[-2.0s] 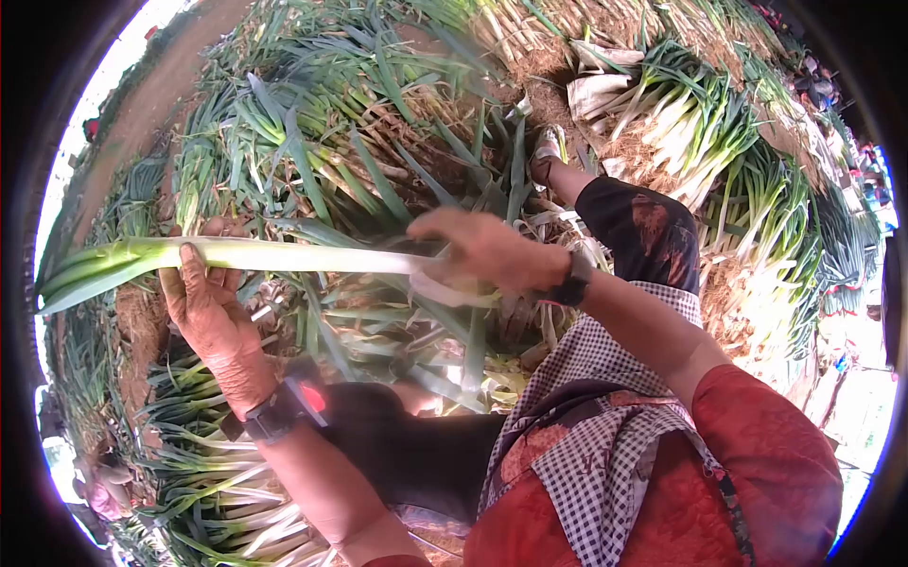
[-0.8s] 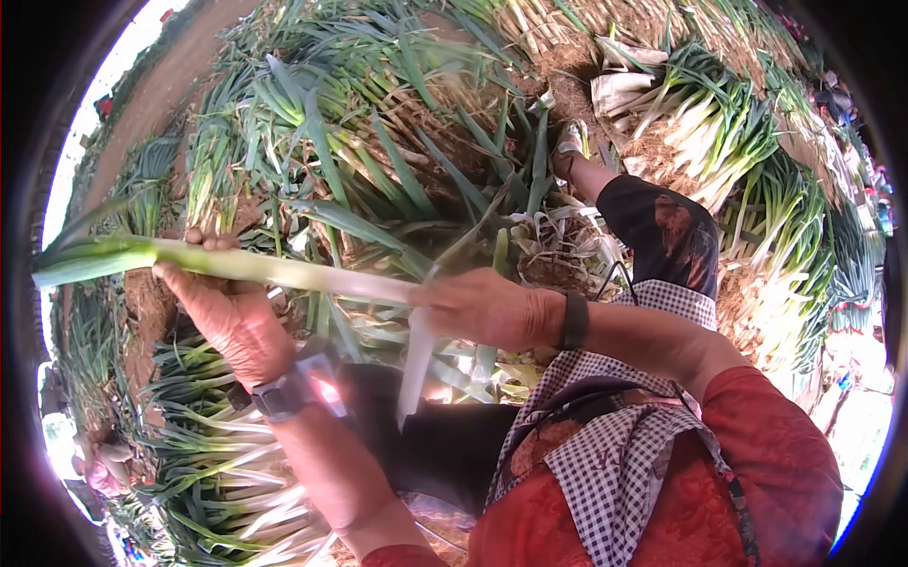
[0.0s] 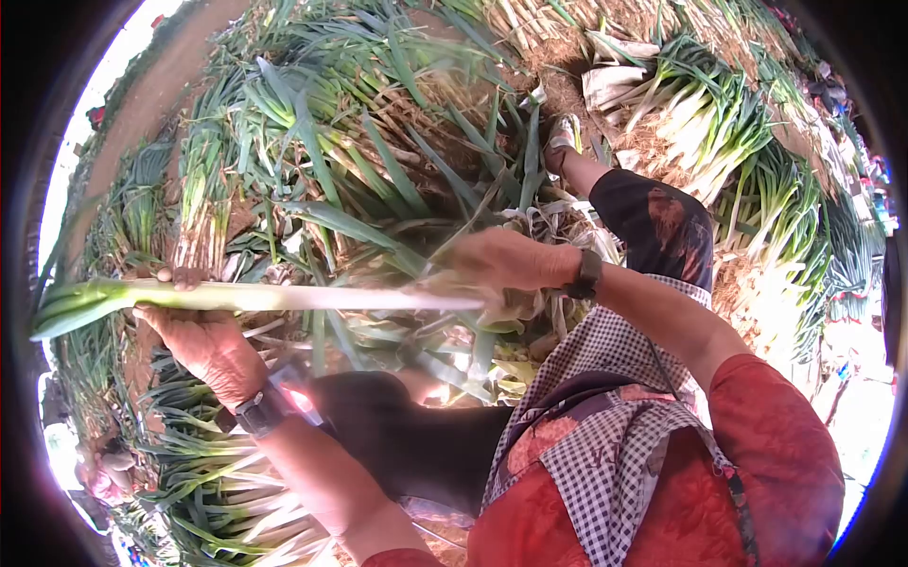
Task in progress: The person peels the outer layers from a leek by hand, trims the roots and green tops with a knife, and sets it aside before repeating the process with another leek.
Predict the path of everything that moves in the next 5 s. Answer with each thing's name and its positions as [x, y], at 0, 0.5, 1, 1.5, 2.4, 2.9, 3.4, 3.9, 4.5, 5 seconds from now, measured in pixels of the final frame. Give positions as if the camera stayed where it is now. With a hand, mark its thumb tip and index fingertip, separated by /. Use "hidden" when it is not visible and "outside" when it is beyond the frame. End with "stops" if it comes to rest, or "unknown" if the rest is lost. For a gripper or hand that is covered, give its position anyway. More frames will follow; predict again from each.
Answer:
peeled white leek: [270, 296] [262, 339] [255, 345] [186, 537] hidden hidden hidden hidden hidden hidden
thick leek with forked green top: hidden hidden hidden hidden hidden [310, 116] [335, 122] [318, 124] [191, 64] [186, 221]
left hand: [136, 306]/[153, 275] [123, 367]/[120, 322] [126, 349]/[126, 327] [151, 542]/[152, 533] [214, 280]/[222, 249] [254, 252]/[269, 242] [283, 272]/[290, 258] [281, 237]/[297, 231] [300, 185]/[311, 181] [221, 211]/[236, 206]
right hand: [468, 279]/[457, 262] [542, 274]/[544, 269] [446, 346]/[435, 329] [475, 339]/[466, 325] [468, 260]/[472, 258] [407, 210]/[402, 209] [417, 171]/[423, 166] [444, 283]/[452, 282] [454, 306]/[458, 304] [440, 318]/[445, 301]

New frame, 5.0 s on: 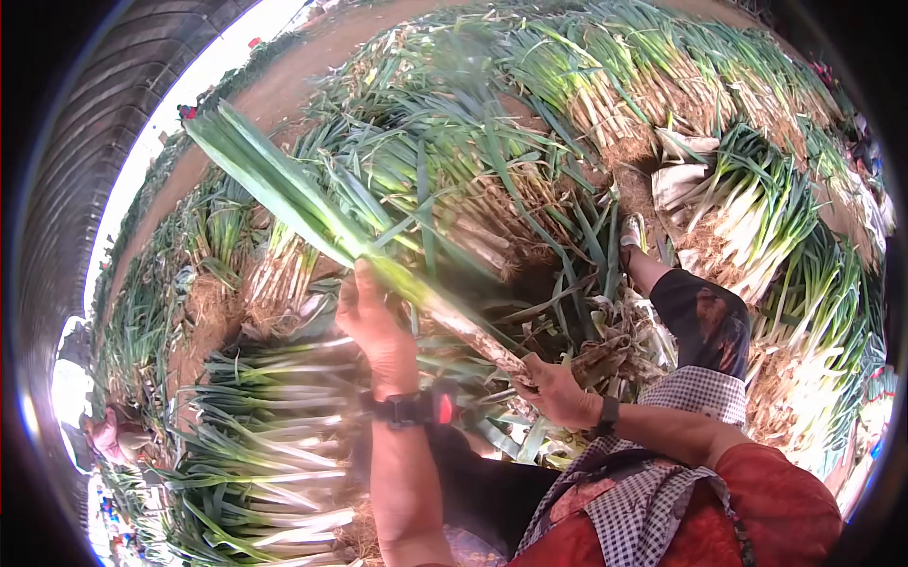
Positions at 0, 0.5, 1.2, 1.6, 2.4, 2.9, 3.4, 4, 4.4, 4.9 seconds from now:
thick leek with forked green top: [390, 275] [358, 264] [405, 219] [416, 209] [455, 177] [413, 234] [389, 262] [382, 265] [366, 260] [375, 257]
left hand: [363, 264]/[372, 262] [425, 280]/[431, 269] [427, 268]/[422, 259] [432, 269]/[440, 260] [491, 306]/[487, 301] [390, 249]/[393, 261] [331, 265]/[361, 236] [354, 270]/[387, 239] [337, 267]/[357, 227] [354, 268]/[377, 227]
right hand: [517, 386]/[524, 374] [512, 395]/[510, 377] [509, 357]/[519, 339] [510, 354]/[520, 336] [525, 342]/[515, 312] [510, 389]/[519, 372] [497, 389]/[503, 369] [465, 343]/[468, 324] [494, 332]/[504, 321] [471, 336]/[476, 315]

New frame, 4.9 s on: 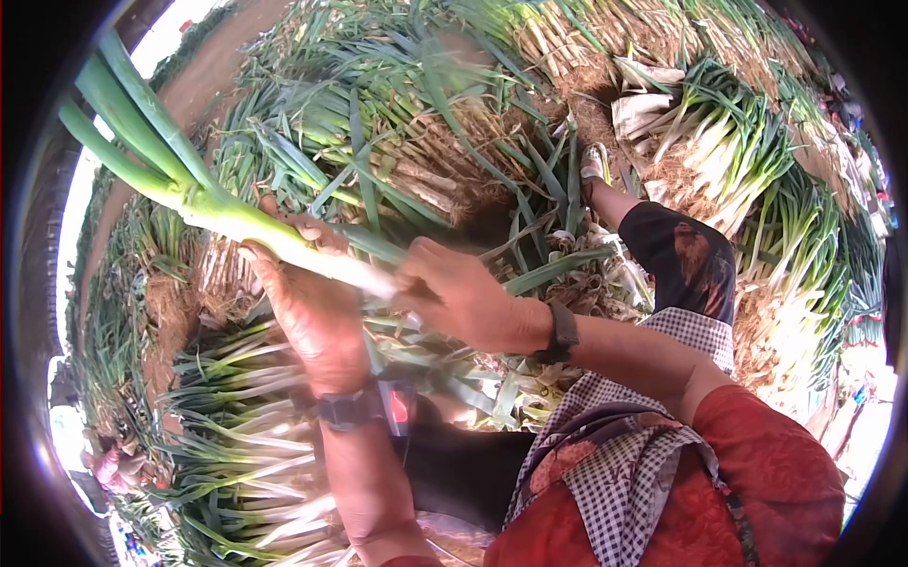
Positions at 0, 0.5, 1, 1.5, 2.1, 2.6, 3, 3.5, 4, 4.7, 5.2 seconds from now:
thick leek with forked green top: [270, 235] [259, 249] [261, 252] [251, 286] [261, 326] [225, 381] [239, 368] [259, 350] [265, 340] [264, 346] [219, 325]
stripped outer leek leaf: hidden hidden hidden [502, 291] [530, 277] [550, 268] [502, 266] stops
left hand: [248, 255]/[276, 196] [239, 273]/[267, 212] [241, 272]/[270, 212] [195, 305]/[227, 240] [189, 301]/[206, 279] [151, 419]/[160, 371] [162, 395]/[174, 347] [182, 336]/[193, 302] [187, 330]/[203, 309] [200, 334]/[220, 324] [198, 330]/[205, 310]
right hand: [408, 307]/[410, 282] [403, 307]/[411, 287] [400, 308]/[408, 291] [524, 340]/[519, 332] [433, 357]/[445, 351] [553, 305]/[551, 295] [413, 375]/[407, 353] [478, 364]/[480, 359] [440, 374]/[429, 347] [438, 361]/[437, 344] [468, 370]/[464, 362]

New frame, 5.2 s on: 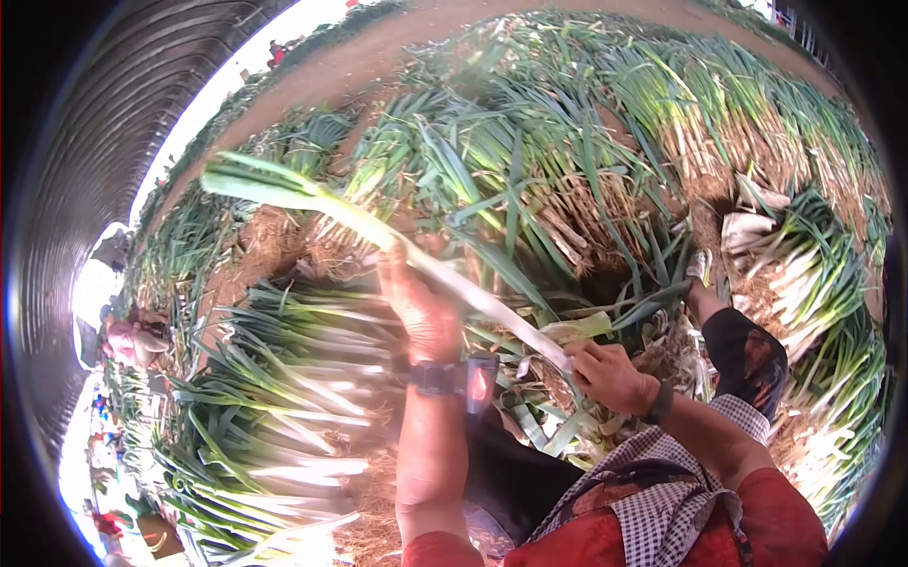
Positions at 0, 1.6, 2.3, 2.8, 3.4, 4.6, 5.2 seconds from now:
thick leek with forked green top: [404, 251] [238, 486] hidden hidden hidden hidden hidden
unpeeled leek with root tuft: hidden hidden [562, 208] [544, 174] [550, 209] hidden [551, 221]
left hand: [393, 242]/[395, 235] [204, 477]/[194, 471] [516, 267]/[518, 258] [533, 259]/[536, 264] [533, 278]/[539, 277] [612, 350]/[608, 349] [562, 245]/[557, 241]
right hand: [575, 377]/[576, 368] [623, 374]/[621, 369] [593, 291]/[597, 291] [548, 228]/[551, 243] [599, 302]/[605, 298] [724, 386]/[728, 384] [734, 349]/[738, 343]

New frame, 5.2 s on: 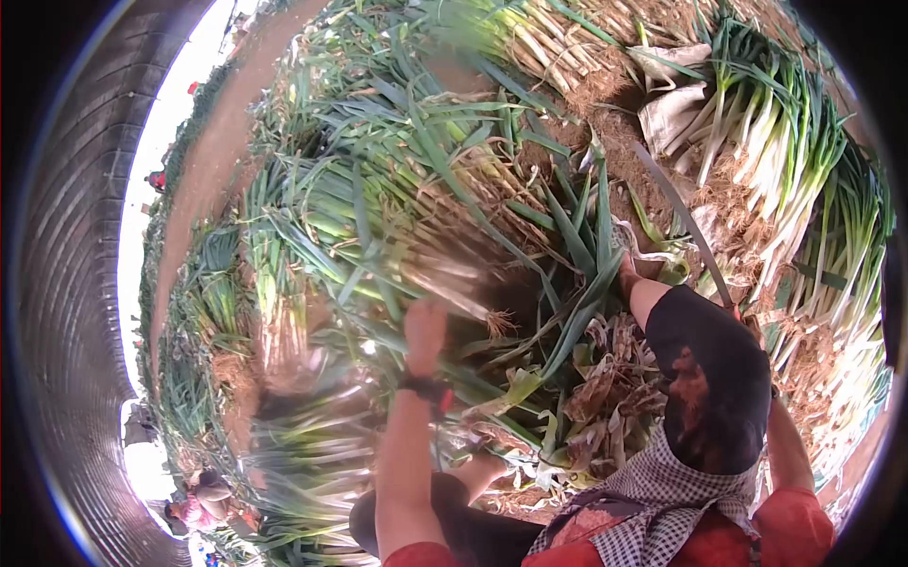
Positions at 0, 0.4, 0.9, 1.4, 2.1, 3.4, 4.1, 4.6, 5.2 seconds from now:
long knife with red handle: [695, 234] [542, 182] [491, 245] [494, 229] [457, 245] [433, 253] [377, 178] [350, 196] [341, 195]
thin leaf strands tying a bundle: hidden hidden hidden [385, 239] [387, 235] [402, 266] hidden hidden hidden
left hand: [437, 306]/[432, 299] [434, 247]/[423, 230] [382, 294]/[381, 291] [382, 257]/[383, 258] [385, 253]/[394, 256] [416, 293]/[419, 294] [302, 241]/[308, 241] [298, 215]/[296, 211] [309, 205]/[304, 206]
right hand: [709, 319]/[713, 306] [636, 225]/[631, 204] [539, 263]/[545, 264] [544, 253]/[539, 247] [490, 264]/[498, 272] [472, 269]/[481, 275] [389, 187]/[405, 185] [352, 203]/[363, 208] [346, 207]/[349, 205]

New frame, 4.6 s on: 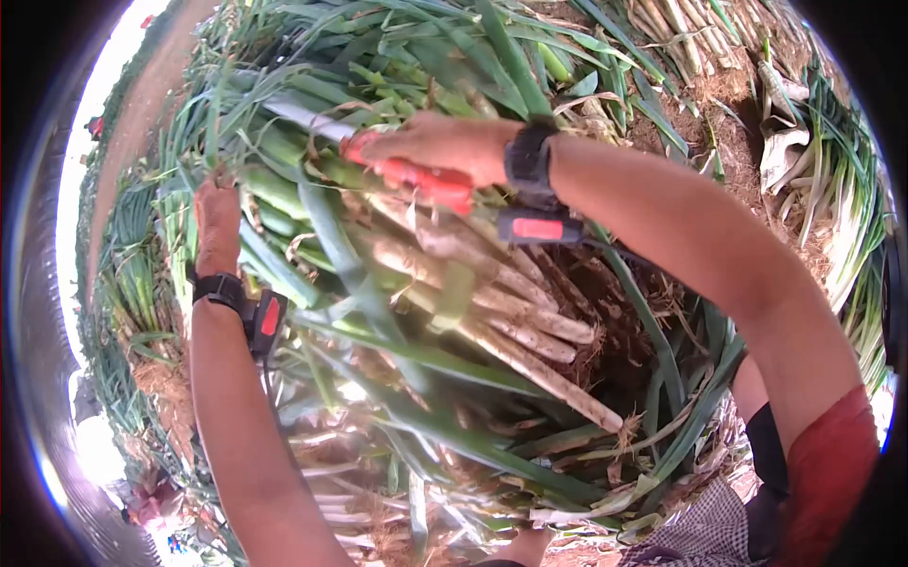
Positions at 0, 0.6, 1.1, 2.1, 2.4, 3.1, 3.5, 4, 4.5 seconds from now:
long knife with red handle: [355, 140] [324, 134] [403, 64] [762, 204] [767, 205] [712, 172] [680, 120] [635, 84] [615, 68]
wilted green leaf strands: [217, 149] [239, 131] [278, 194] hidden hidden hidden hidden hidden hidden
tangled thin green leaves: hidden hidden hidden [409, 21] [406, 26] [156, 291] hidden hidden hidden
left hand: [224, 174]/[221, 164] [246, 152]/[236, 154] [243, 248]/[240, 233] [402, 27]/[392, 25] [385, 34]/[367, 35] [150, 315]/[148, 297] [477, 52]/[487, 41] [371, 72]/[368, 62] [437, 23]/[425, 30]
right hand: [358, 159]/[385, 174] [335, 167]/[341, 161] [454, 119]/[438, 118] [782, 274]/[777, 258] [778, 266]/[776, 254] [754, 252]/[749, 230] [749, 212]/[738, 179] [690, 138]/[687, 131] [647, 102]/[650, 130]

